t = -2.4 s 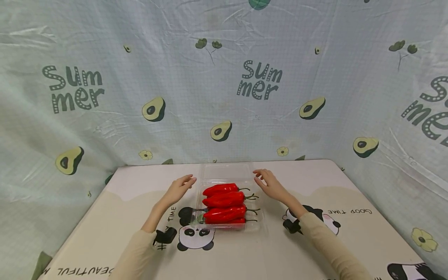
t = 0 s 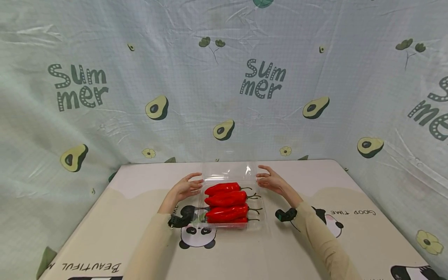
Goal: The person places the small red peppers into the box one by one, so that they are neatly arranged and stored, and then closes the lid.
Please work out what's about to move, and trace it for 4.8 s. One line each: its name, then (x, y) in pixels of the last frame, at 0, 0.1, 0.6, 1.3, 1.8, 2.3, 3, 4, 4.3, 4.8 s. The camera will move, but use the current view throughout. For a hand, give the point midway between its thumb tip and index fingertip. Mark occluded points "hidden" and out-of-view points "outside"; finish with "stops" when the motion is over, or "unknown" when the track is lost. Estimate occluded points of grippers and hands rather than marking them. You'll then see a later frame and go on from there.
clear plastic clamshell box lid: (230, 161) (229, 160) (229, 154) (229, 155) (230, 156) (229, 160) (229, 167) (230, 187) (230, 191) (230, 195)
left hand: (198, 179) (197, 179) (194, 169) (191, 168) (191, 167) (192, 169) (194, 173) (190, 196) (192, 210) (193, 215)
right hand: (256, 173) (256, 173) (256, 173) (259, 167) (259, 167) (259, 168) (258, 172) (263, 193) (263, 202) (263, 211)

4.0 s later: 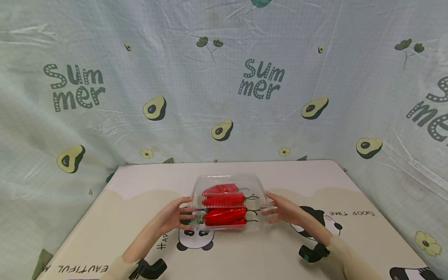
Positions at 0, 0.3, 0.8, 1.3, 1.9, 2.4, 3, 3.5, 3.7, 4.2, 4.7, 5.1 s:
clear plastic clamshell box lid: (228, 187) (228, 192) (228, 196) (227, 198) (227, 201) stops
left hand: (188, 197) (190, 211) (191, 217) (193, 223) (193, 226) stops
right hand: (261, 193) (261, 203) (262, 212) (262, 221) (260, 225) stops

